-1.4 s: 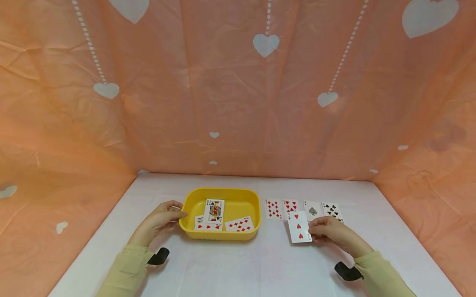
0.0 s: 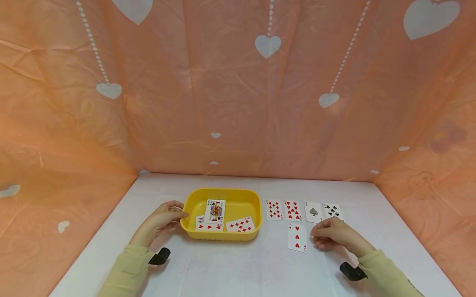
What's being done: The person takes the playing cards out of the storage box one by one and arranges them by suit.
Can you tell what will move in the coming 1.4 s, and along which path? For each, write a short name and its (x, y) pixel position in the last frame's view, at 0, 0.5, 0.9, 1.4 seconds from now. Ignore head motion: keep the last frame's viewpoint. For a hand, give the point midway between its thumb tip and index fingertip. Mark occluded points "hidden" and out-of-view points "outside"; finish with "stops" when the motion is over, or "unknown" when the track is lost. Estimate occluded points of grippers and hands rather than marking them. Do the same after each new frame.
right hand: (308, 235) (288, 207) (253, 193) (229, 191)

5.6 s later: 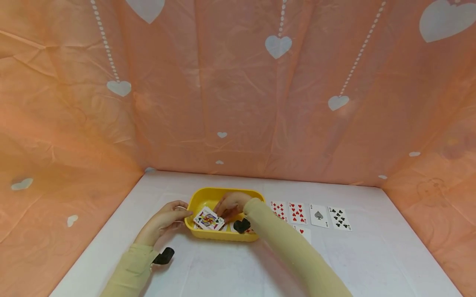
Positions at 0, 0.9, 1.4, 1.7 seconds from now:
jack of spades card: (209, 219) (216, 212) (240, 198) (273, 201)
right hand: (212, 216) (219, 209) (246, 197) (278, 201)

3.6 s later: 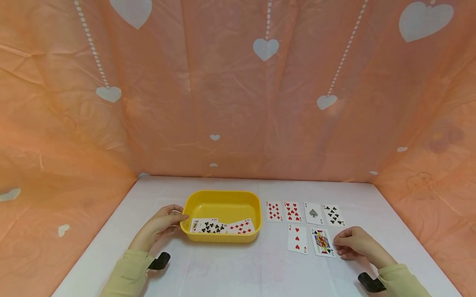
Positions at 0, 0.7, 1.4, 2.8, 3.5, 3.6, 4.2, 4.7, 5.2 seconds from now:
ten of clubs card: (213, 228) (213, 228) (213, 228) (213, 228) (215, 227) (214, 227) (218, 225) (220, 223) (224, 220)
right hand: (331, 244) (308, 208) (240, 185) (213, 218) (215, 222) (215, 223) (220, 221) (224, 220) (228, 216)

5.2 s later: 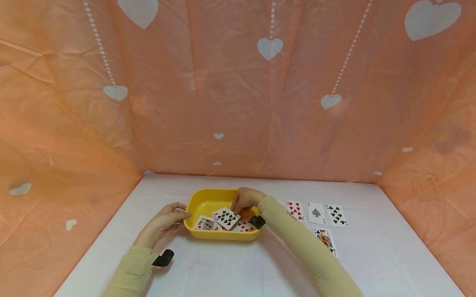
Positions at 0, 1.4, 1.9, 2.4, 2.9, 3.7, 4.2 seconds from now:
ten of clubs card: (227, 218) (315, 215) (349, 241) (350, 243) stops
right hand: (231, 214) (321, 216) (355, 243) (358, 246) (356, 246) (353, 228) (290, 190)

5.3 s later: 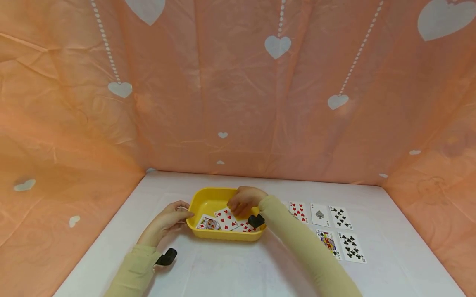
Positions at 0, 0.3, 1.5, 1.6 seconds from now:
six of hearts card: (227, 219) (222, 223) (221, 212) (227, 205)

